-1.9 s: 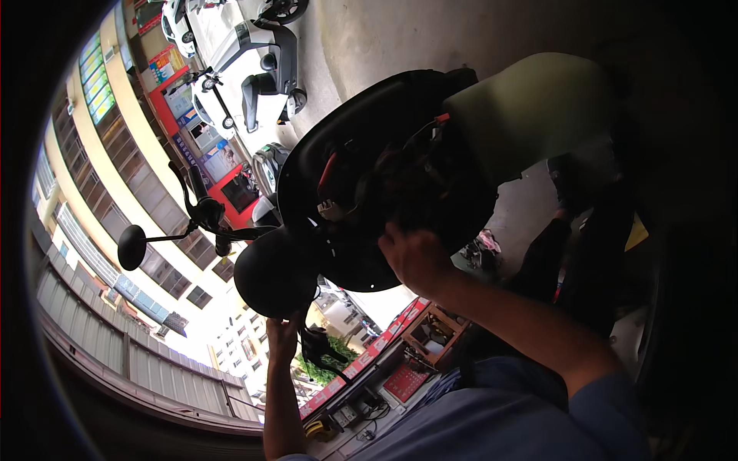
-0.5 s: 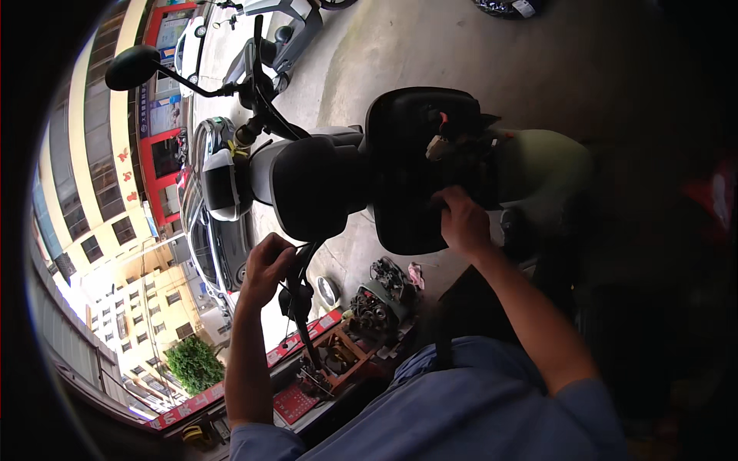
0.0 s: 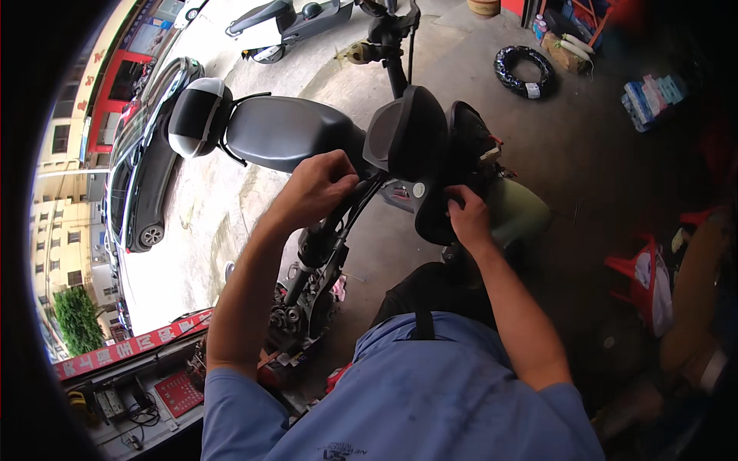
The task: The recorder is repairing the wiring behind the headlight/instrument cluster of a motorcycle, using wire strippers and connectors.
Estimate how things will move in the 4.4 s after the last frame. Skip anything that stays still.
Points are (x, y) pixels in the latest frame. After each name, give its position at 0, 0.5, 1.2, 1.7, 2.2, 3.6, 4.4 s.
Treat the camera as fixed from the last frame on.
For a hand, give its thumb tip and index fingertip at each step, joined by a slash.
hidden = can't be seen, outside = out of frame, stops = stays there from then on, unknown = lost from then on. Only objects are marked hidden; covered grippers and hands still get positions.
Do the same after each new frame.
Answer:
thin black electrical wire: (367, 180) (409, 151) hidden hidden hidden hidden hidden
left hand: (354, 179)/(348, 180) (362, 172)/(359, 169) (258, 227)/(264, 217) (340, 301)/(340, 295) (423, 279)/(425, 276) (431, 266)/(434, 264) (437, 269)/(441, 266)
right hand: (453, 202)/(449, 193) (458, 209)/(452, 202) (507, 225)/(502, 222) (540, 233)/(537, 232) (518, 228)/(516, 228) (538, 227)/(535, 228) (532, 217)/(530, 217)

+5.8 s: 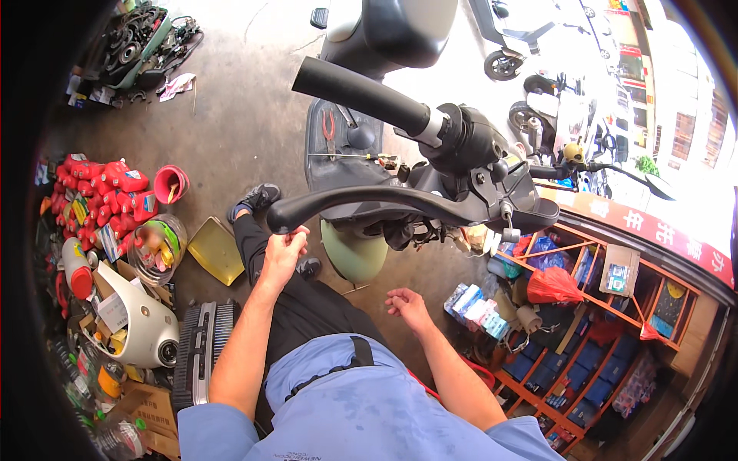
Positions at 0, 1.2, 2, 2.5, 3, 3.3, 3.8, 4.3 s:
left hand: (304, 234)/(307, 234) (319, 243)/(321, 242) (314, 242)/(316, 241) (313, 242)/(314, 241) (326, 244)/(326, 244) (340, 262)/(338, 259) (314, 289)/(308, 284) (280, 279)/(271, 271)
right hand: (394, 299)/(389, 295) (404, 306)/(398, 301) (396, 306)/(390, 301) (384, 311)/(379, 307) (379, 308)/(374, 303) (371, 307)/(367, 300) (413, 275)/(411, 262) (460, 205)/(464, 189)

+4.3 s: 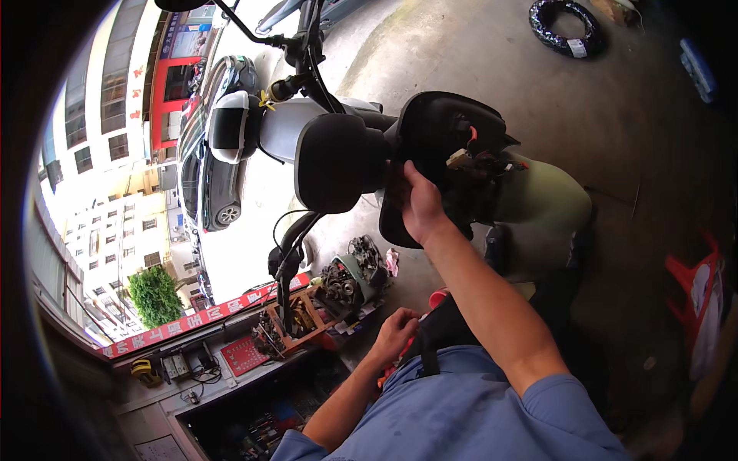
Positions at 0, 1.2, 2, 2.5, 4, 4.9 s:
thin black electrical wire: (285, 214) (285, 214) (285, 214) (285, 214) (418, 208) (369, 231)
left hand: (418, 321)/(418, 320) (413, 319)/(415, 315) (418, 320)/(421, 316) (415, 314)/(419, 311) (436, 280)/(440, 277) (477, 216)/(472, 210)
right hand: (409, 161)/(387, 162) (408, 149)/(380, 152) (406, 143)/(375, 156) (430, 152)/(409, 161) (483, 196)/(484, 188) (477, 202)/(467, 194)

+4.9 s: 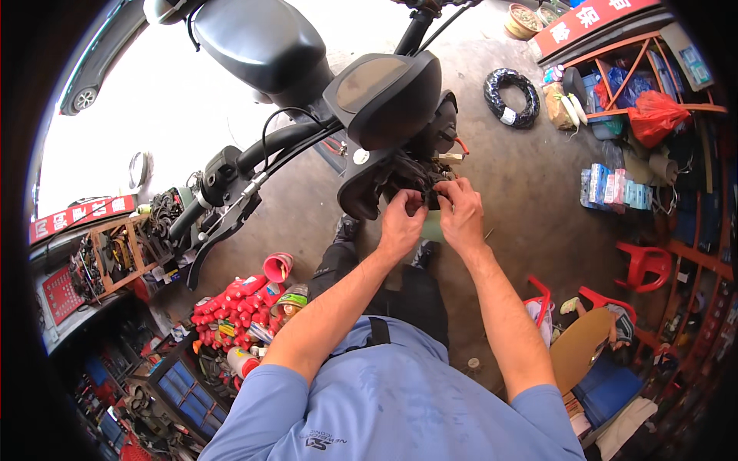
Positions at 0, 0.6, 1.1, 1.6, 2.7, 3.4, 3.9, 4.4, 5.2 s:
left hand: (426, 206)/(420, 199) (421, 196)/(420, 190) (426, 201)/(424, 194) (426, 193)/(426, 191) (365, 245)/(365, 242) (291, 322)/(292, 321) (250, 310)/(252, 308) (204, 307)/(206, 306) (159, 291)/(159, 291)
right hand: (444, 198)/(441, 188) (445, 200)/(446, 193) (436, 203)/(448, 199) (444, 195)/(447, 195) (427, 227)/(428, 229) (258, 291)/(261, 285) (232, 195)/(235, 193) (164, 202)/(169, 200) (102, 243)/(104, 235)

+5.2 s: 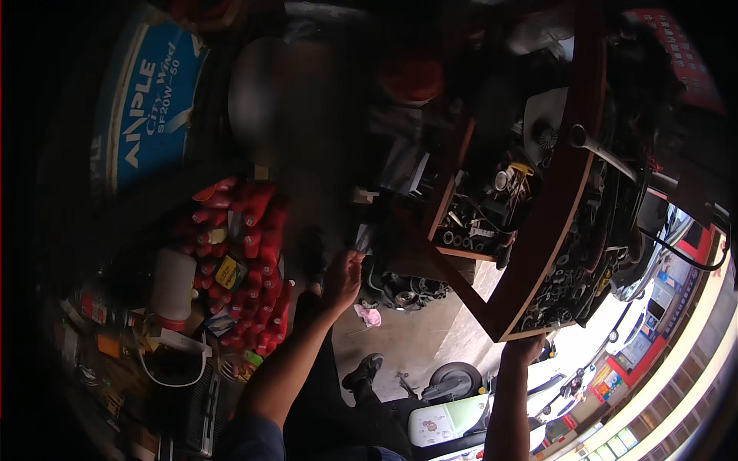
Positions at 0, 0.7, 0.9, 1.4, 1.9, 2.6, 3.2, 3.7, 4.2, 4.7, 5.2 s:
red-handled wire strippers: hidden hidden hidden hidden (488, 144) (413, 398) (344, 437) (249, 428) outside outside outside
left hand: (357, 261)/(358, 257) (520, 171)/(518, 167) (523, 164)/(519, 160) (528, 152)/(523, 150) (497, 158)/(491, 160) (399, 406)/(400, 404) (427, 424)/(424, 420) (410, 435)/(408, 430) (369, 454)/(368, 449) (356, 460)/(355, 456) outside
right hand: (542, 321)/(543, 310) (536, 332)/(529, 321) (531, 333)/(527, 324) (528, 338)/(521, 331) (531, 330)/(522, 322) (435, 401)/(412, 386) (345, 437)/(341, 434) (249, 428)/(249, 424) outside/(295, 460) outside outside

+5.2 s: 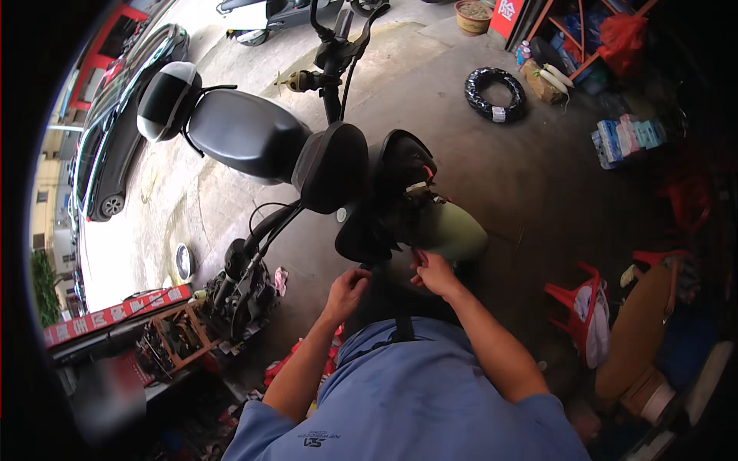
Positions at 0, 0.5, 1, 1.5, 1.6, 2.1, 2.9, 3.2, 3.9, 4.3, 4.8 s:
red-handled wire strippers: (417, 257) (429, 234) (413, 223) (416, 222) (416, 224) (417, 226) (424, 224) (436, 224) (420, 213) (420, 210) (414, 220)
thin black electrical wire: (263, 207) (384, 235) (397, 242) (402, 246) (402, 247) (404, 246) (406, 245) (401, 248) (407, 235) stops
left hand: (363, 280)/(364, 274) (387, 235)/(384, 235) (400, 240)/(401, 241) (407, 243)/(405, 245) (408, 243)/(406, 245) (413, 243)/(409, 247) (414, 244)/(410, 247) (412, 246)/(408, 250) (410, 244)/(406, 243) (409, 242)/(404, 237) (407, 245)/(401, 240)
right hand: (420, 268)/(413, 261) (440, 240)/(436, 238) (428, 222)/(425, 212) (430, 221)/(429, 210) (430, 221)/(428, 210) (435, 226)/(431, 217) (435, 222)/(438, 213) (444, 229)/(448, 221) (413, 227)/(417, 217) (414, 225)/(415, 221) (412, 229)/(407, 225)

